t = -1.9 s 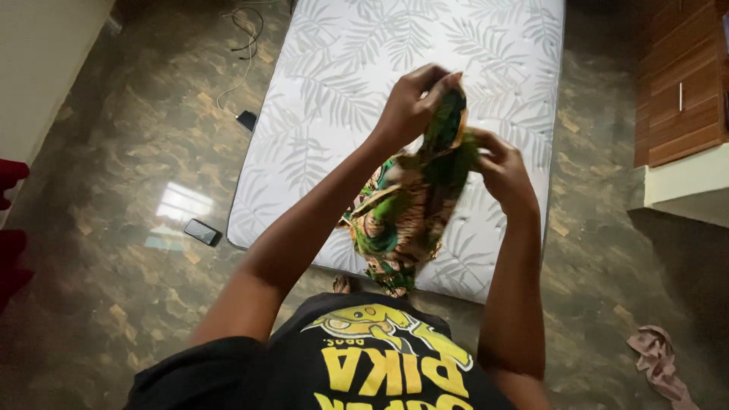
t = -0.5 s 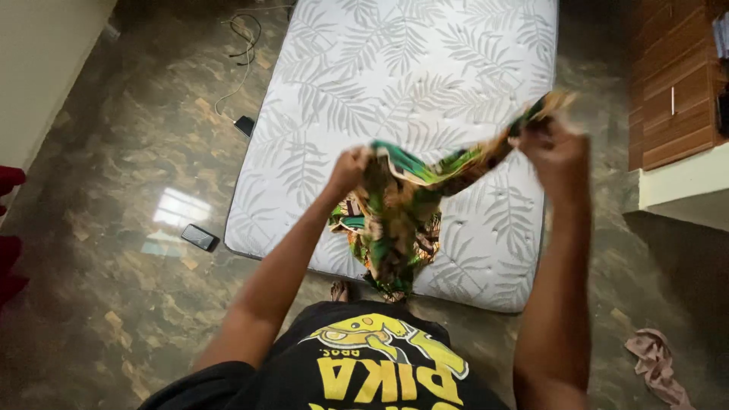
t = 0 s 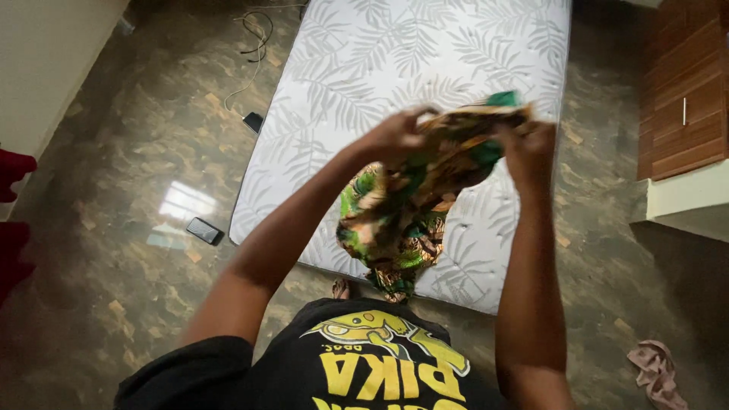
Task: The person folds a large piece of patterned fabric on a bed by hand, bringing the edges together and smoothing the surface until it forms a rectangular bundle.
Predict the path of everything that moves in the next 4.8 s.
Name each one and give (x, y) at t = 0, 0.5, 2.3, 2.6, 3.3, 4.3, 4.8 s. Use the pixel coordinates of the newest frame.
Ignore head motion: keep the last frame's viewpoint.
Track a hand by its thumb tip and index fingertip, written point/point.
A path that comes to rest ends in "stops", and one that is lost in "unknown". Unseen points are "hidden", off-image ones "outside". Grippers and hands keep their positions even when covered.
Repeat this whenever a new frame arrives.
green and orange patterned fabric: (408, 196) (434, 174) (445, 142) (465, 141) (405, 203) (418, 195) (391, 200)
left hand: (438, 143)/(444, 123) (374, 127)/(370, 133) (370, 17)/(371, 32) (404, 12)/(386, 8) (491, 151)/(498, 104) (446, 34)/(475, 46) (404, 49)/(429, 45)
right hand: (502, 124)/(512, 137) (604, 109)/(625, 115) (624, 131)/(621, 137) (695, 113)/(690, 115) (510, 56)/(507, 42) (475, 99)/(452, 104) (416, 161)/(418, 161)

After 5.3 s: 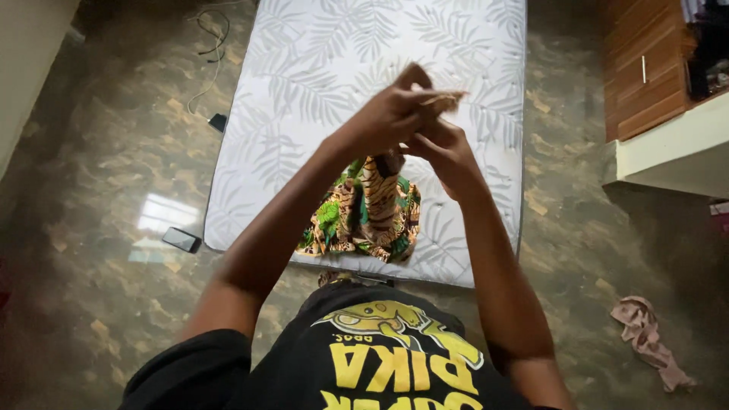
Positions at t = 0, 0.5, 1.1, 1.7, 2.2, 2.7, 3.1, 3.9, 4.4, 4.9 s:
green and orange patterned fabric: (374, 203) (375, 191) (364, 164) (364, 174) (410, 197) (377, 167) (386, 191) (380, 169) (396, 200) (387, 210)
left hand: (439, 103)/(453, 91) (411, 76)/(420, 79) (281, 17)/(293, 19) outside (420, 143)/(421, 140) (341, 89)/(347, 94) (404, 121)/(399, 113) (350, 114)/(350, 114) (254, 85)/(266, 74) (336, 99)/(348, 86)
right hand: (415, 131)/(404, 122) (420, 117)/(407, 114) (405, 174)/(406, 178) (545, 206)/(559, 201) (473, 141)/(464, 128) (481, 154)/(480, 152) (437, 142)/(430, 127) (557, 188)/(556, 181) (699, 212)/(701, 202) (527, 162)/(526, 156)

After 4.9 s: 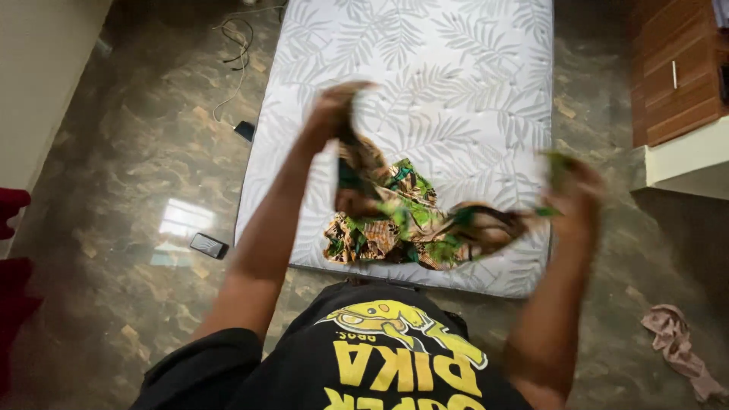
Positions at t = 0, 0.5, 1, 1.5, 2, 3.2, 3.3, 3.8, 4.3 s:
green and orange patterned fabric: (401, 216) (404, 217) (427, 172) (436, 181) (416, 187) (409, 151) (407, 152) (442, 157) (415, 147)
left hand: (351, 106)/(363, 93) (450, 122)/(456, 103) (432, 230)/(431, 206) (299, 163)/(298, 135) (333, 103)/(326, 79) (421, 66)/(423, 76) (413, 57)/(424, 70) (412, 144)/(431, 170) (411, 74)/(436, 94)
right hand: (546, 169)/(545, 163) (462, 133)/(455, 125) (491, 81)/(492, 75) (630, 107)/(622, 115) (631, 139)/(643, 134) (401, 180)/(414, 149) (422, 161)/(423, 163) (542, 28)/(562, 42) (472, 141)/(446, 132)

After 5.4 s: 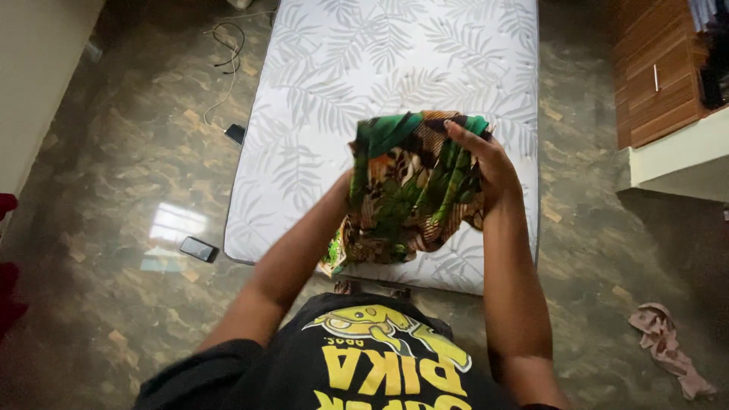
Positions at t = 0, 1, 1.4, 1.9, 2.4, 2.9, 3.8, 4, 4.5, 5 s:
green and orange patterned fabric: (410, 188) (405, 181) (423, 175) (419, 207) (405, 186) (428, 162) (407, 187) (415, 186) (444, 149) (422, 160)
left hand: (400, 124)/(423, 128) (398, 135)/(404, 144) (425, 158)/(410, 115) (421, 186)/(434, 173) (399, 91)/(403, 86) (422, 160)/(424, 155) (400, 127)/(414, 130) (396, 112)/(397, 114) (400, 182)/(406, 182) (388, 138)/(394, 133)
right hand: (449, 128)/(438, 121) (425, 169)/(431, 148) (453, 141)/(456, 133) (462, 134)/(477, 144) (433, 170)/(429, 152) (458, 138)/(460, 135) (440, 179)/(432, 165) (442, 163)/(442, 158) (474, 133)/(482, 131) (445, 169)/(435, 160)

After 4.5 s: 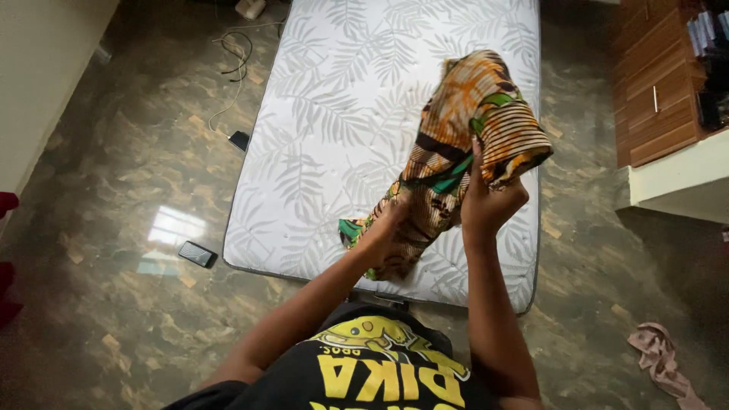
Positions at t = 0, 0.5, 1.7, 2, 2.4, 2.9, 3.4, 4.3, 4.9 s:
green and orange patterned fabric: (447, 162) (425, 171) (392, 200) (396, 189) (376, 188) (392, 195) (404, 207) (397, 188) (409, 185)
left hand: (402, 192)/(408, 192) (392, 148)/(398, 144) (353, 179)/(379, 185) (346, 170)/(391, 173) (350, 170)/(388, 173) (371, 179)/(378, 180) (356, 167)/(384, 173) (375, 164)/(381, 159) (376, 166)/(387, 170)
right hand: (476, 148)/(484, 145) (447, 181)/(437, 171) (407, 192)/(410, 193) (431, 198)/(416, 190) (413, 188)/(425, 178) (412, 187)/(413, 181) (441, 198)/(431, 193) (419, 193)/(427, 173) (447, 197)/(447, 186)

